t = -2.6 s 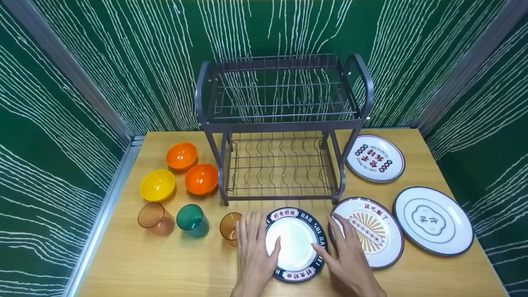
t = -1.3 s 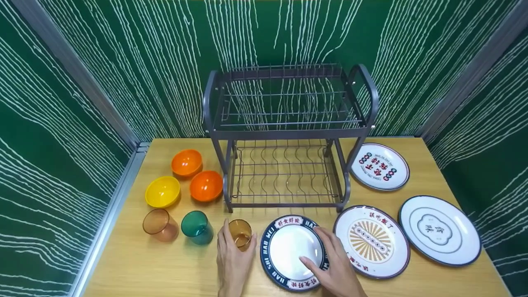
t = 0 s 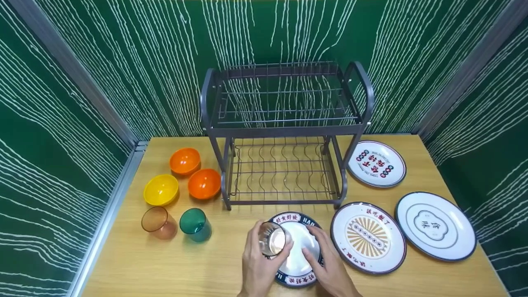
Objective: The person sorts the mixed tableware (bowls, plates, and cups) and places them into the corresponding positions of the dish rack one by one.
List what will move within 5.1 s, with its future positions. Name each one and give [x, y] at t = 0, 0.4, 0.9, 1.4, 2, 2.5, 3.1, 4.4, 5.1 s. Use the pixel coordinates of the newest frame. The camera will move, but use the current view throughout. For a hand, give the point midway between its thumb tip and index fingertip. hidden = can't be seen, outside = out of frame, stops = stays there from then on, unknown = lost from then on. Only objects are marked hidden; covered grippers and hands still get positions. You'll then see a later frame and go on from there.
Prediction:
amber translucent cup: [272, 239] [286, 244] [292, 246] [295, 244] [299, 235] [296, 217] [295, 190] [308, 149] [311, 140]
left hand: [287, 231] [301, 235] [307, 237] [308, 237] [307, 231] [298, 222] [278, 217] [210, 225] [208, 227]
right hand: [316, 235] [316, 233] [317, 233] [318, 234] [321, 221] [313, 204] [309, 183] [318, 139] [322, 130]

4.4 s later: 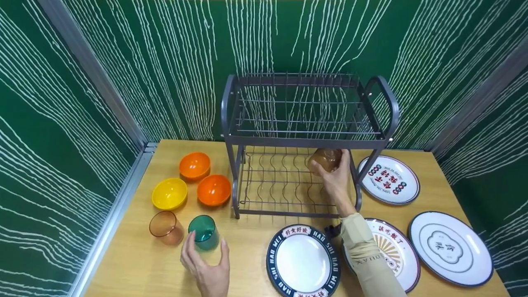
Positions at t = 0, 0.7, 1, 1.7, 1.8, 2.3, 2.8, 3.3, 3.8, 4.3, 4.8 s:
teal translucent cup: [204, 232] [204, 232] [204, 232] [204, 232] [204, 232] [204, 231] [204, 231] [211, 234] [227, 231] [245, 232] [265, 232]
left hand: [221, 234] [217, 236] [218, 236] [216, 232] [216, 232] [215, 228] [216, 227] [224, 228] [241, 225] [259, 225] [278, 224]
right hand: [335, 152] [338, 143] [334, 142] [330, 142] [331, 142] [331, 143] [332, 143] [331, 145] [332, 156] [331, 171] [329, 187]

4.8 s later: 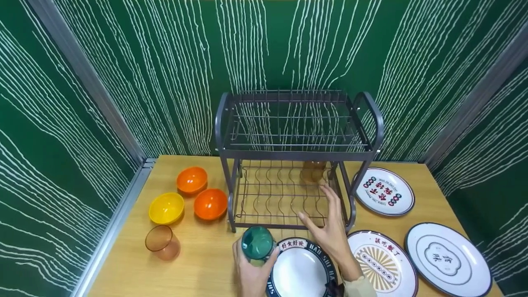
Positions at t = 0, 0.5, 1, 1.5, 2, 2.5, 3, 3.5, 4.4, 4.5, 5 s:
teal translucent cup: [258, 244] [273, 244] [281, 245] [288, 248] [290, 249] [297, 250] [296, 248] [290, 243] [289, 220] [290, 217] [291, 203]
left hand: [272, 237] [288, 236] [295, 236] [299, 240] [303, 242] [304, 246] [303, 246] [298, 243] [283, 238] [280, 237] [258, 237]
right hand: [321, 199] [316, 214] [313, 224] [313, 230] [314, 233] [318, 232] [313, 231] [301, 227] [298, 210] [298, 208] [301, 195]

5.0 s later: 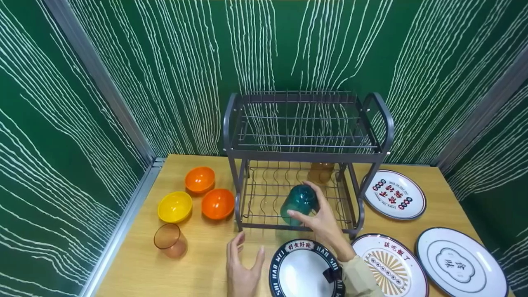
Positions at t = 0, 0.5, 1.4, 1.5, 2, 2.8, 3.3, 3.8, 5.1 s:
teal translucent cup: [299, 205] [299, 191] [296, 175] [295, 174] [294, 171] stops
pinkish-orange translucent cup: [171, 240] [171, 240] [171, 240] [171, 240] [171, 240] [171, 240] [171, 240] [169, 239] [181, 245]
left hand: [265, 238] [245, 241] [206, 246] [200, 248] [184, 252] [181, 246] [183, 243] [181, 237] [195, 239]
right hand: [308, 196] [309, 182] [307, 164] [307, 162] [304, 159] stops

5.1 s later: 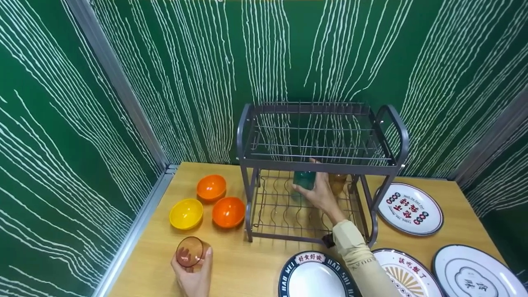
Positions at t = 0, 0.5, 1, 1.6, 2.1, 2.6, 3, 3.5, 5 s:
pinkish-orange translucent cup: [192, 252] [216, 253] [231, 251] [259, 252] [274, 253] [282, 256] [282, 256] [286, 256] [284, 230]
left hand: [205, 247] [227, 247] [242, 244] [271, 247] [283, 249] [290, 252] [291, 254] [297, 255] [285, 243]
right hand: [313, 171] [317, 181] [315, 193] [316, 212] [311, 225] [306, 234] [305, 237] [307, 241] [296, 218]

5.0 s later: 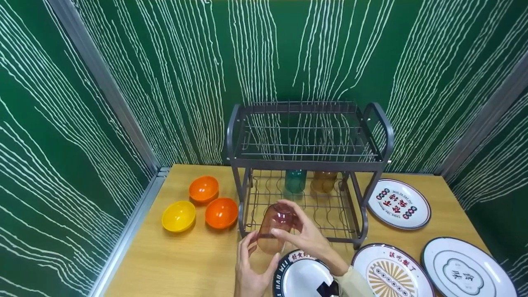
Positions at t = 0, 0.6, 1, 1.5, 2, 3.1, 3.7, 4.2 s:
pinkish-orange translucent cup: [276, 228] [276, 207] [276, 197] [273, 189] [270, 184] [268, 179] stops
left hand: [277, 241] [258, 237] [239, 236] [216, 235] [193, 236] [171, 238] stops
right hand: [288, 215] [285, 197] [285, 188] [280, 181] [279, 173] [276, 167] stops

